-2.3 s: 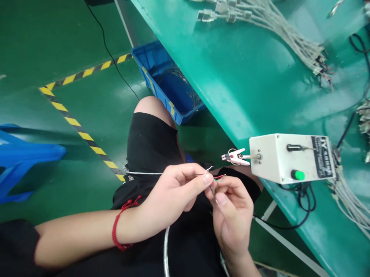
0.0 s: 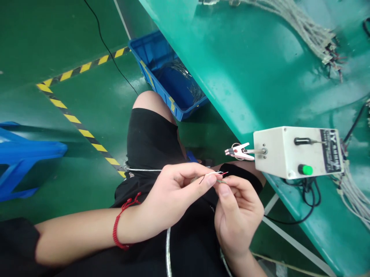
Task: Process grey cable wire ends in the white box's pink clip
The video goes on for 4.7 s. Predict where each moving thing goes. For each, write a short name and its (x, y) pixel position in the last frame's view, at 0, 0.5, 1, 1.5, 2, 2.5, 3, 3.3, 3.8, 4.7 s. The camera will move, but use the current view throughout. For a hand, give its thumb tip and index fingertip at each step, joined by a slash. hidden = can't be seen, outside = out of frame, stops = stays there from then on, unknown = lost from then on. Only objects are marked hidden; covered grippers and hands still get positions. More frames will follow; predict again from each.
grey cable with coloured wire ends: (168, 240) (166, 228) (175, 203) (180, 200) (183, 199) (186, 201) (190, 203) (189, 206) (187, 231) (182, 262)
left hand: (217, 178)/(224, 180) (213, 166)/(214, 172) (217, 146)/(217, 154) (217, 154)/(219, 155) (219, 154)/(223, 153) (219, 155)/(223, 157) (219, 156)/(221, 157) (217, 155)/(219, 156) (224, 180)/(230, 177) (228, 216)/(230, 216)
right hand: (220, 187)/(225, 182) (223, 178)/(223, 173) (255, 157)/(243, 145) (257, 152)/(246, 146) (257, 152)/(245, 145) (271, 182)/(273, 168) unknown

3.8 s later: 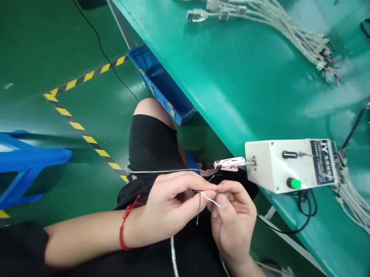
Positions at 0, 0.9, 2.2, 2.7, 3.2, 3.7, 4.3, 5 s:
grey cable with coloured wire ends: (173, 248) outside (155, 248) (162, 241) (170, 226) (172, 214) (174, 211) (176, 213)
left hand: (212, 195)/(216, 192) (215, 230)/(218, 230) (200, 193)/(198, 196) (204, 189)/(203, 188) (205, 173)/(204, 173) (206, 168)/(206, 168) stops
right hand: (216, 195)/(218, 190) (212, 208)/(213, 212) (202, 192)/(206, 190) (206, 189)/(209, 188) (235, 177)/(236, 164) (243, 171)/(232, 157) (243, 168)/(233, 159) (258, 200)/(299, 188)

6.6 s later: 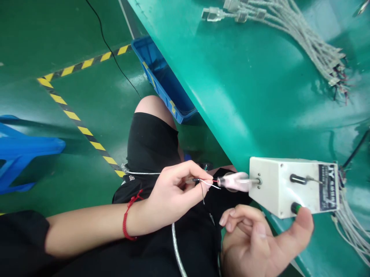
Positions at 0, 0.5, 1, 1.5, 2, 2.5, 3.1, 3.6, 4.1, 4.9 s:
grey cable with coloured wire ends: (175, 237) (166, 261) outside outside outside outside outside outside outside (173, 240)
left hand: (211, 182)/(209, 184) (210, 209)/(210, 210) (215, 225)/(213, 225) (217, 241)/(214, 236) (212, 243)/(207, 239) (212, 250)/(208, 241) (205, 245)/(210, 246) (205, 237)/(208, 239) (206, 225)/(209, 228) (212, 187)/(210, 190)
right hand: (259, 221)/(310, 215) (216, 215)/(216, 206) (216, 225)/(221, 224) (220, 234)/(227, 235) (225, 239)/(227, 241) (214, 239)/(215, 240) (212, 244)/(219, 245) (211, 235)/(215, 233) (215, 218)/(218, 216) (245, 185)/(234, 172)

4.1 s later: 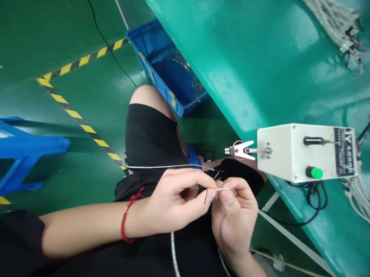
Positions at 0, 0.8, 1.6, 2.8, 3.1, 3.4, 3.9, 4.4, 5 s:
grey cable with coloured wire ends: (173, 244) (180, 203) (184, 199) (191, 202) (185, 206) (176, 228) (176, 245) (174, 255) (170, 257)
left hand: (215, 194)/(217, 197) (219, 155)/(217, 158) (219, 152)/(215, 157) (221, 151)/(216, 158) (218, 152)/(212, 159) (215, 174)/(210, 175) (219, 196)/(213, 196) (215, 201)/(218, 196) (212, 207)/(219, 207)
right hand: (224, 189)/(227, 187) (254, 155)/(241, 144) (254, 157)/(236, 150) (277, 194)/(333, 181) (263, 199)/(274, 184) (219, 183)/(220, 171) (220, 189)/(222, 188) (225, 193)/(223, 195) (220, 189)/(218, 199)

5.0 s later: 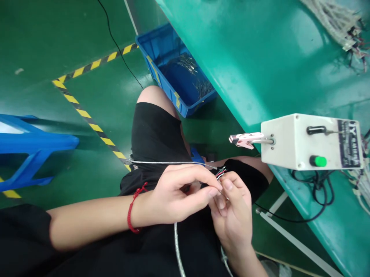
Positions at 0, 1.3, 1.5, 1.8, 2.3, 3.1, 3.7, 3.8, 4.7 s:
grey cable with coloured wire ends: (176, 237) (190, 181) (191, 175) (191, 169) (193, 169) (199, 175) (198, 179) (198, 179) (196, 185)
left hand: (217, 192)/(224, 192) (223, 150)/(227, 144) (224, 146)/(228, 139) (224, 143)/(227, 136) (224, 143)/(228, 136) (225, 145)/(227, 140) (224, 146)/(226, 141) (224, 146)/(226, 141) (221, 148)/(223, 143)
right hand: (224, 178)/(222, 188) (267, 147)/(243, 138) (273, 144)/(243, 133) (264, 143)/(246, 133) (264, 143)/(246, 134) (295, 183)/(346, 172) (285, 180)/(334, 169) (281, 179)/(332, 167) (274, 187)/(295, 164)

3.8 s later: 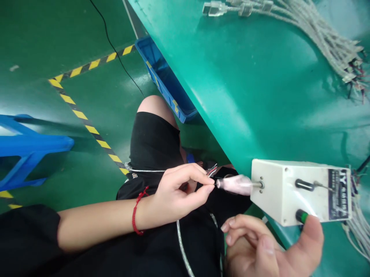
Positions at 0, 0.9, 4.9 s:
right hand: (266, 231)/(317, 222) (257, 242)/(279, 224) unknown

